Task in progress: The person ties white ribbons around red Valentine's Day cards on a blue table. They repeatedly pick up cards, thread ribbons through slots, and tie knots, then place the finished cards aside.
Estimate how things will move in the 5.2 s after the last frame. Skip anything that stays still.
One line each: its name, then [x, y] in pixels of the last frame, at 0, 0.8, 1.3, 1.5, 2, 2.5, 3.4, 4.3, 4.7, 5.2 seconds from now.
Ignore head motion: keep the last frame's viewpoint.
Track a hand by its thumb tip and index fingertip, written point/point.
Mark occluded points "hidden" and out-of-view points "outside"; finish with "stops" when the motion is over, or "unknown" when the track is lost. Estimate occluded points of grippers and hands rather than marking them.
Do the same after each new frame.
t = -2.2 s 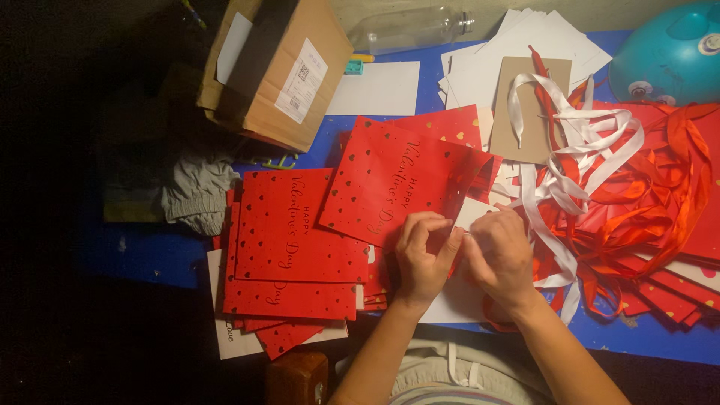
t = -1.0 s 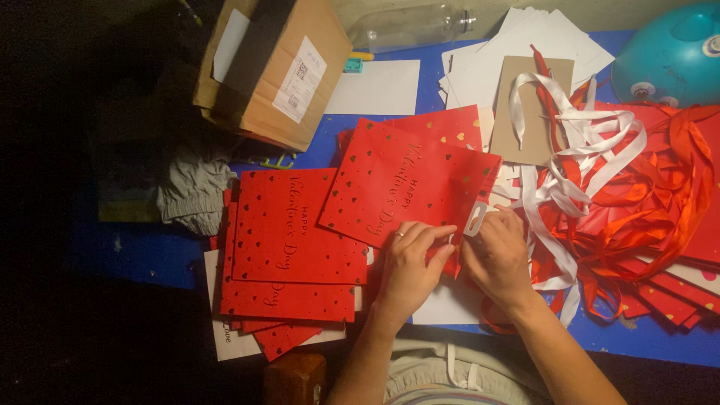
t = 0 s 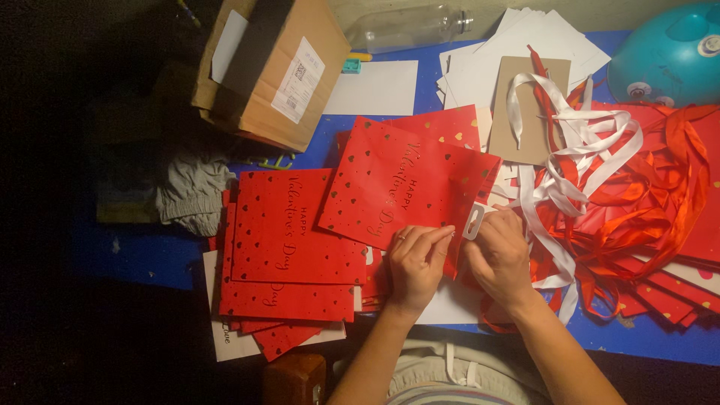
red Valentine's gift bag: [405, 191] [407, 189] [408, 189] [406, 188] [395, 192] [315, 250] [296, 244] stops
red Valentine's gift bag with barcode sticker: [447, 124] [447, 124] [447, 124] [447, 124] [447, 124] [447, 124] [412, 160] [424, 211] [410, 227] [409, 230]
white satin ribbon: hidden hidden hidden [506, 248] [605, 206] stops
white satin ribbon: hidden hidden hidden hidden hidden [473, 158] [439, 146] [490, 204] [475, 212] [466, 214]
left hand: [448, 236]/[450, 228] [447, 235]/[436, 229] [471, 254]/[443, 219] [451, 238]/[440, 217] [448, 241]/[449, 229] [455, 292]/[453, 300] [414, 228]/[414, 227] [484, 221]/[481, 206] [483, 227]/[467, 202] [472, 217]/[463, 192]
right hand: [472, 240]/[469, 229] [471, 242]/[465, 230] [469, 243]/[464, 229] [535, 228]/[524, 213] [454, 242]/[466, 191] [407, 236]/[399, 202] [458, 205]/[452, 190] [504, 253]/[508, 234] [511, 224]/[504, 196] [481, 218]/[471, 194]

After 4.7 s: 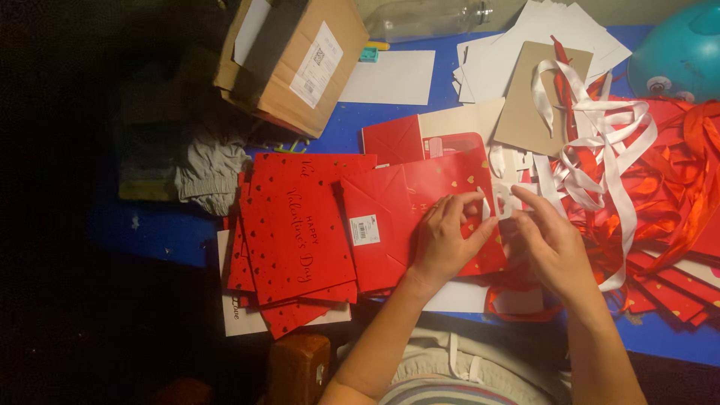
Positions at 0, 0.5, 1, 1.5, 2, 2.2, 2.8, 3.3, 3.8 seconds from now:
white satin ribbon: [485, 206] [476, 208] [474, 226] [466, 230] [458, 226] [455, 225] [457, 221] [455, 218] [453, 226]
left hand: [492, 222]/[477, 196] [481, 211]/[474, 186] [472, 236]/[484, 209] [462, 228]/[469, 208] [453, 225]/[456, 208] [451, 222]/[456, 205] [451, 207]/[446, 205] [456, 207]/[453, 204] [466, 210]/[463, 199]
right hand: [521, 220]/[516, 192] [491, 212]/[482, 189] [483, 213]/[485, 197] [491, 215]/[492, 215] [490, 212]/[480, 210] stops

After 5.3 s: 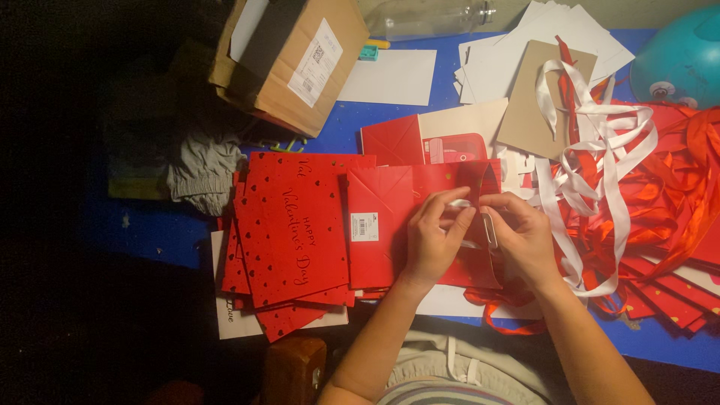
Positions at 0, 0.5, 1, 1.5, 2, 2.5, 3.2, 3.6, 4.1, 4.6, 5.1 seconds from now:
red Valentine's gift bag with barcode sticker: [421, 225] [421, 225] [421, 225] [421, 226] [421, 223] [414, 206] stops
white satin ribbon: [457, 210] [452, 213] [448, 216] [447, 219] [462, 205] [449, 190] [443, 192] [443, 192] [481, 218] [471, 206] [516, 211]
left hand: [467, 211]/[462, 195] [466, 209]/[462, 199] [465, 207]/[463, 202] [464, 209]/[460, 206] [491, 251]/[477, 229] [471, 226]/[466, 221] [485, 239]/[456, 231] [471, 230]/[454, 231] stops
right hand: [485, 210]/[480, 206] [484, 212]/[479, 205] [485, 214]/[485, 202] [485, 210]/[486, 201] [501, 215]/[503, 174] [491, 233]/[483, 211] [482, 238]/[480, 230] [477, 239]/[473, 225] [503, 215]/[504, 208] [477, 239]/[475, 222] [481, 235]/[479, 218]

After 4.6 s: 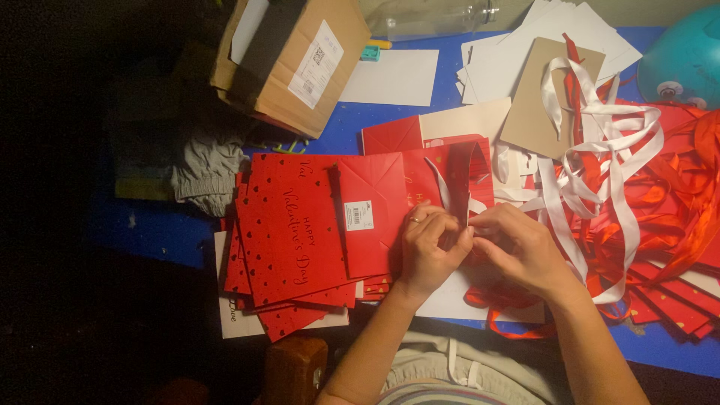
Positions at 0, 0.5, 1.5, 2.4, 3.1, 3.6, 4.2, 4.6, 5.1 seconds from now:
red Valentine's gift bag with barcode sticker: [414, 208] [414, 208] [415, 208] [415, 209] [414, 209] [415, 207] [413, 212] [442, 170] [420, 211]
white satin ribbon: [474, 208] [519, 214] [532, 207] [546, 206] [546, 207] [577, 200] [593, 186] stops
white satin ribbon: hidden hidden hidden hidden hidden hidden hidden [500, 214] [478, 212]
left hand: [470, 228]/[455, 233] [469, 230]/[454, 233] [471, 229]/[456, 236] [475, 232]/[466, 229] [469, 231]/[464, 220] [465, 230]/[455, 210] [450, 250]/[449, 224] [485, 282]/[490, 283] [480, 203]/[469, 187]
right hand: [480, 240]/[478, 223] [484, 236]/[481, 220] [493, 230]/[496, 209] [486, 231]/[488, 216] [487, 233]/[486, 223] [521, 227]/[514, 198] [489, 231]/[471, 213] [503, 215]/[495, 218] [507, 204]/[491, 184]

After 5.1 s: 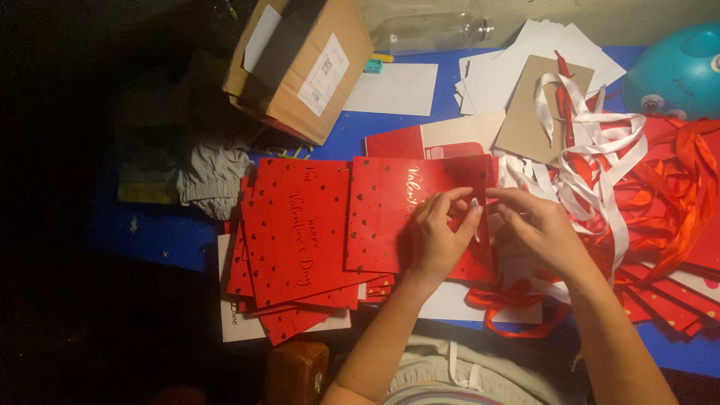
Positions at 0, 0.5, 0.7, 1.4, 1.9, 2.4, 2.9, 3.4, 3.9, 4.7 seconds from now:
white satin ribbon: [476, 218] [469, 223] [470, 225] [465, 232] [461, 229] [459, 222] [455, 220] [460, 212] [458, 216] [454, 223]
left hand: [477, 210]/[467, 194] [470, 216]/[462, 216] [470, 221]/[462, 220] [457, 231]/[454, 230] [474, 222]/[463, 213] [474, 221]/[461, 200] [471, 224]/[462, 207] [470, 219]/[454, 198] [456, 214]/[451, 205] [469, 215]/[463, 211]
right hand: [503, 211]/[487, 192] [484, 225]/[474, 193] [480, 222]/[468, 214] [490, 228]/[478, 218] [490, 227]/[482, 218] [490, 226]/[489, 221] stops

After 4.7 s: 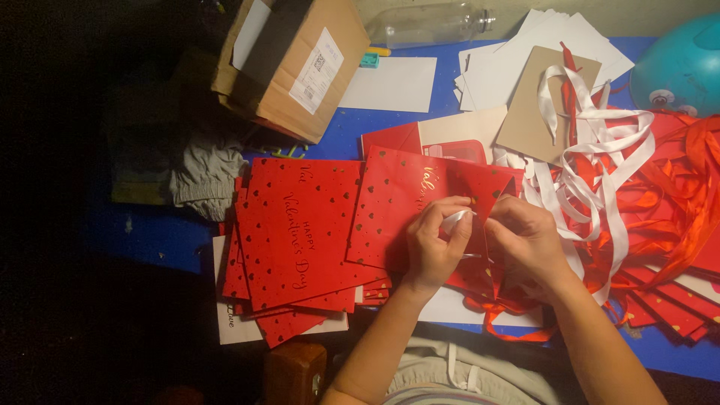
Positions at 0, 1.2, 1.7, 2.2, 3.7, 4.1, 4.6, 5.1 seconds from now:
red Valentine's gift bag with barcode sticker: [429, 219] [425, 217] [430, 212] [423, 209] [397, 207] stops
white satin ribbon: [453, 222] [451, 222] [420, 200] [407, 191] [406, 191] [409, 198] [472, 208] [477, 208]
left hand: [469, 214]/[463, 209] [463, 215]/[456, 212] [455, 224]/[442, 217] [503, 244]/[477, 223] [463, 216]/[449, 206] [466, 216]/[455, 211] stops
right hand: [487, 224]/[487, 221] [495, 216]/[493, 207] [519, 214]/[517, 162] [520, 215]/[514, 166] [471, 228]/[468, 216] [501, 213]/[494, 193] [499, 205]/[503, 190] [489, 215]/[493, 193]

